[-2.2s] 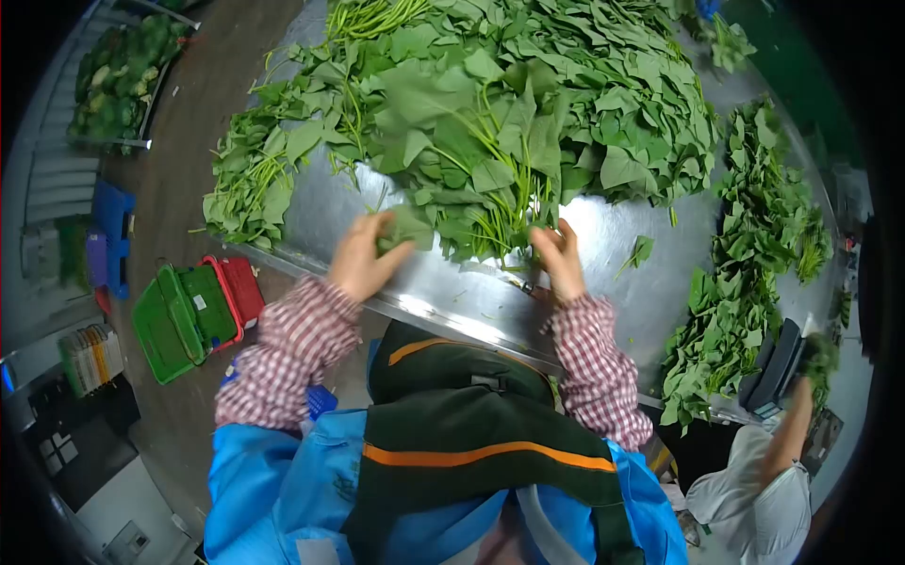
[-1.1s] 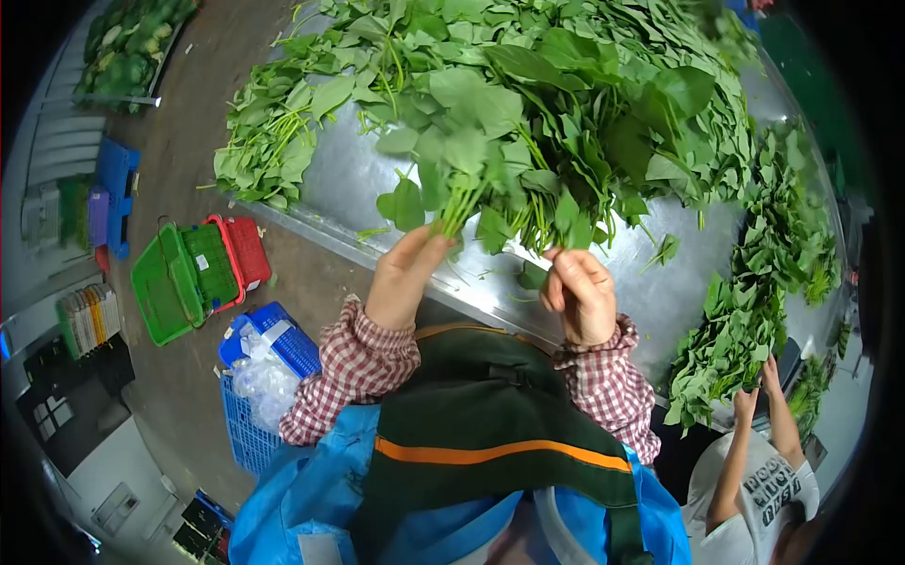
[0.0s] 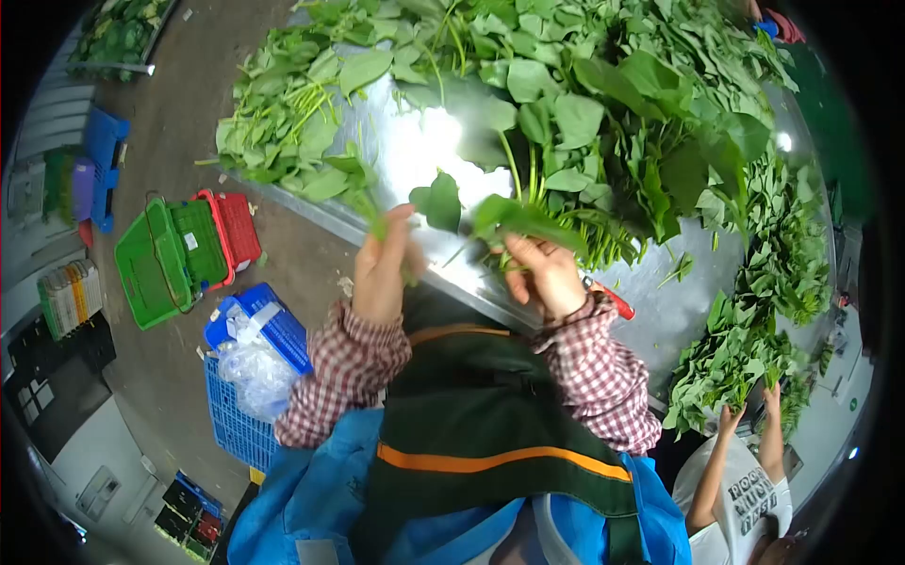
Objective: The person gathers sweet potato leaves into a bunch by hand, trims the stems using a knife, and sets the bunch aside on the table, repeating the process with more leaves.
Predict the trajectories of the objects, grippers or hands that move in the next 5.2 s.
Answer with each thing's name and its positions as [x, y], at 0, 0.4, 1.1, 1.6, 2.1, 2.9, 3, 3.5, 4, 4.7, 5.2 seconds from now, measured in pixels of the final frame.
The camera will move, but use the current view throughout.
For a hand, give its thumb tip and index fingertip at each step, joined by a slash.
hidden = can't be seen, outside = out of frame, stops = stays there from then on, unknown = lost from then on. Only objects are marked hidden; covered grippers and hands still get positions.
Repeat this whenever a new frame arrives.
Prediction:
bunch of sweet potato leaves: [346, 186] [381, 169] [409, 184] [398, 173] [522, 168] [532, 207] [518, 195] [471, 191] [518, 200] [537, 200] [426, 197]
left hand: [408, 228]/[417, 215] [445, 207]/[452, 189] [448, 227]/[459, 207] [436, 206]/[447, 196] [552, 240]/[540, 221] [558, 265]/[559, 252] [562, 258]/[563, 251] [527, 252]/[527, 233] [572, 266]/[566, 257] [572, 274]/[569, 266] [476, 233]/[471, 225]
right hand: [503, 238]/[498, 243] [545, 257]/[544, 245] [551, 245]/[554, 231] [491, 273]/[495, 261] [576, 266]/[574, 270] [602, 280]/[610, 261] [598, 290]/[610, 266] [640, 260]/[654, 257] [587, 284]/[587, 261] [576, 293]/[570, 277] [610, 283]/[610, 277]

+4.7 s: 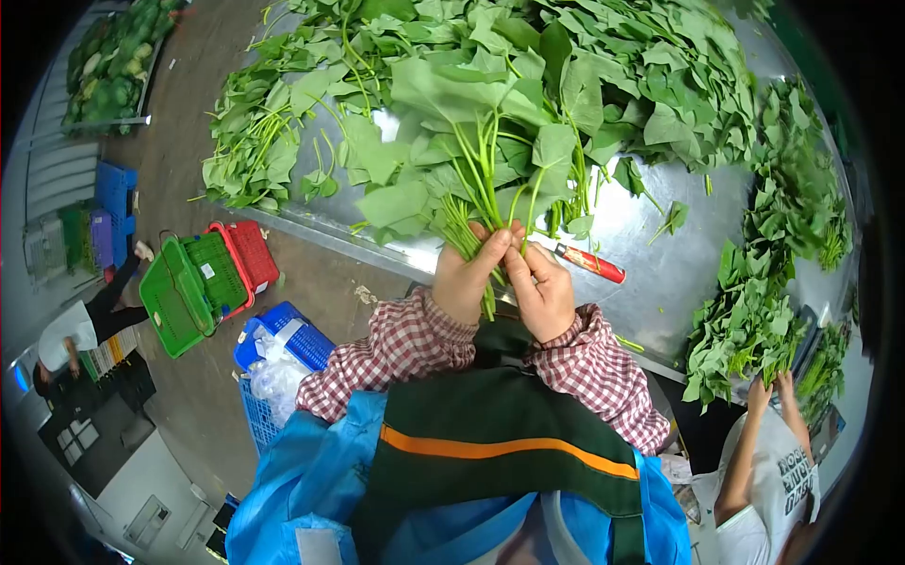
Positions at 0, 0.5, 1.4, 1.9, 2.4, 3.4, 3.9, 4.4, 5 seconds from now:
bunch of sweet potato leaves: [452, 169] [353, 192] [356, 160] [403, 157] [339, 202] [353, 188] [324, 173] [383, 171] [401, 167]
left hand: [504, 236]/[504, 229] [406, 215]/[402, 209] [420, 205]/[420, 193] [425, 224]/[435, 209] [403, 228]/[407, 223] [413, 221]/[411, 208] [414, 231]/[414, 211] [419, 225]/[413, 203] [483, 246]/[482, 224]
right hand: [515, 256]/[508, 240] [568, 242]/[572, 237] [552, 270]/[558, 258] [519, 233]/[520, 217] [604, 216]/[598, 205] [507, 304]/[495, 295] [498, 236]/[501, 240] [516, 305]/[517, 276] [511, 252]/[522, 239]

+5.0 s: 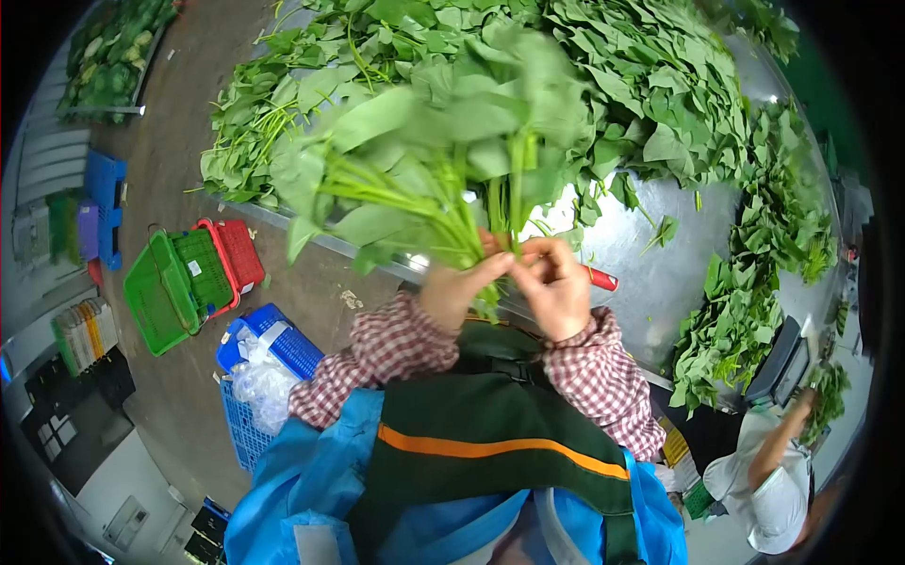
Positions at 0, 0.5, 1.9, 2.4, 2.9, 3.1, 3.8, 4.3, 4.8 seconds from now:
bunch of sweet potato leaves: [417, 169] [424, 176] [432, 154] [350, 184] [320, 177] [341, 192] [386, 184] [385, 176] [428, 174]
left hand: [494, 250]/[492, 229] [492, 254]/[486, 231] [422, 211]/[452, 208] [372, 212]/[384, 197] [400, 203]/[404, 197] [422, 212]/[435, 209] [455, 220]/[453, 209] [452, 220]/[450, 210] [487, 244]/[491, 235]
right hand: [518, 258]/[529, 245] [508, 237]/[511, 228] [577, 246]/[572, 243] [570, 235]/[576, 226] [584, 249]/[565, 247] [504, 233]/[525, 223] [503, 290]/[503, 284] [549, 235]/[551, 238] [498, 264]/[501, 256]

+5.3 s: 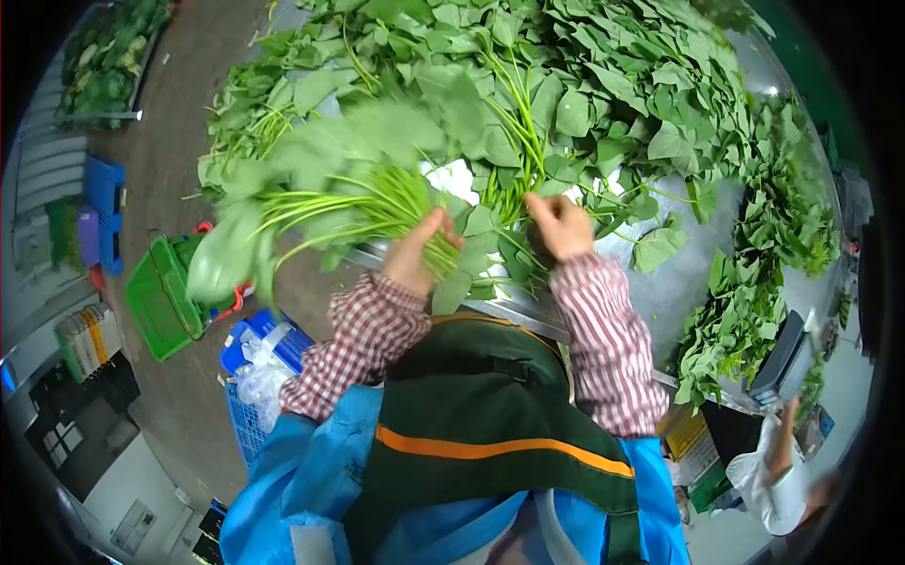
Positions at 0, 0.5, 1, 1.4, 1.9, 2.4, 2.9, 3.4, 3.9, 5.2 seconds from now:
bunch of sweet potato leaves: [346, 191] [375, 180] [409, 163] [415, 163] [431, 161] [308, 186] [378, 182] [366, 196] [358, 202] [343, 197]
left hand: [435, 215]/[445, 216] [476, 241]/[472, 227] [498, 249]/[495, 229] [503, 243]/[505, 228] [484, 237]/[471, 210] [395, 228]/[408, 218] [444, 240]/[445, 225] [443, 247]/[436, 228] [436, 239]/[439, 235] [413, 231]/[412, 220]
right hand: [537, 211]/[550, 217] [529, 253]/[535, 223] [507, 239]/[506, 226] [482, 276]/[503, 231] [569, 252]/[584, 222] [596, 236]/[617, 225] [475, 250]/[473, 238] [490, 253]/[484, 239] [470, 261]/[476, 254] [516, 193]/[532, 193]

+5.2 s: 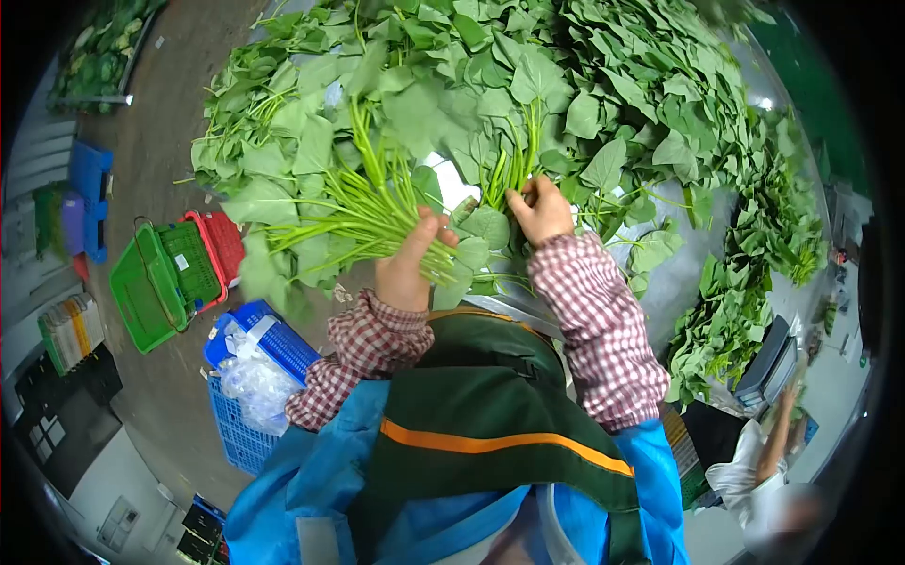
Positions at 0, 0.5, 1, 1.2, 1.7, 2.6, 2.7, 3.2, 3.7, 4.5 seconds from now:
bunch of sweet potato leaves: [353, 184] [395, 178] [284, 149] [211, 126] [414, 159] [371, 158] [365, 157] [395, 158] [380, 163] [350, 149]
left hand: [425, 222]/[423, 211] [474, 240]/[475, 225] [344, 207]/[352, 195] [280, 193]/[295, 165] [509, 239]/[502, 221] [420, 232]/[428, 203] [417, 234]/[422, 204] [469, 235]/[468, 218] [443, 242]/[445, 217] [413, 229]/[418, 207]
right hand: [523, 190]/[538, 190] [509, 241]/[510, 219] [566, 232]/[577, 226] [526, 196]/[533, 197] [523, 223]/[522, 225] [541, 201]/[540, 203] [567, 205]/[564, 206] [484, 266]/[490, 240] [526, 184]/[530, 185] [554, 195]/[553, 192]

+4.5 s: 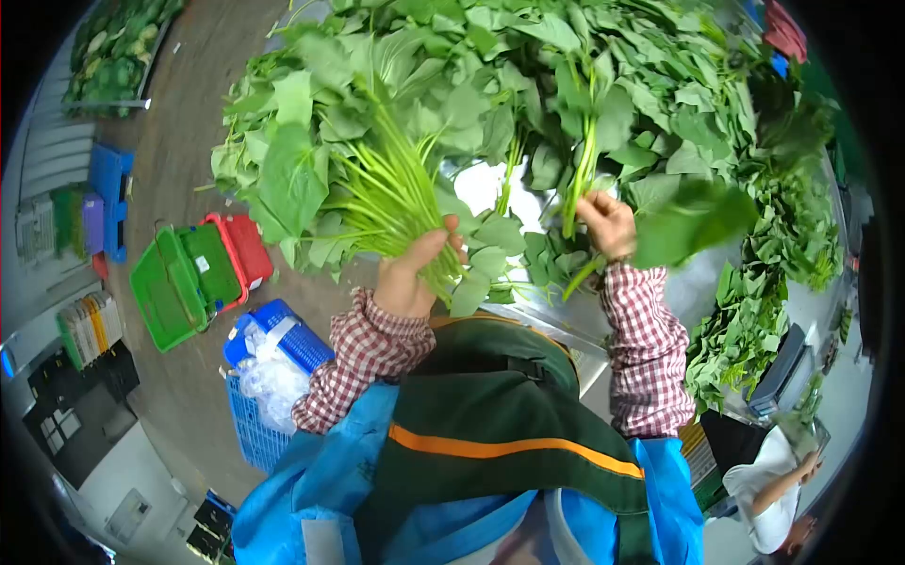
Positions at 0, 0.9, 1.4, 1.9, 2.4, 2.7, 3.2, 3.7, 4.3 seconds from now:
bunch of sweet potato leaves: [368, 162] [431, 165] [379, 159] [727, 250] [762, 332] [760, 324] [788, 279] [815, 307] [792, 260]
left hand: [430, 241]/[435, 219] [510, 254]/[507, 232] [429, 235]/[443, 210] [633, 306]/[665, 254] [730, 395]/[760, 362] [780, 329]/[773, 302] [761, 304]/[747, 291] [784, 356]/[787, 346] [837, 404]/[828, 414]
right hand: [570, 205]/[569, 203] [528, 256]/[538, 242] [570, 289]/[575, 263] [663, 286]/[648, 243] [744, 370]/[744, 342] [738, 378]/[740, 350] [794, 365]/[812, 346] [793, 329]/[806, 336] [811, 316]/[825, 312]

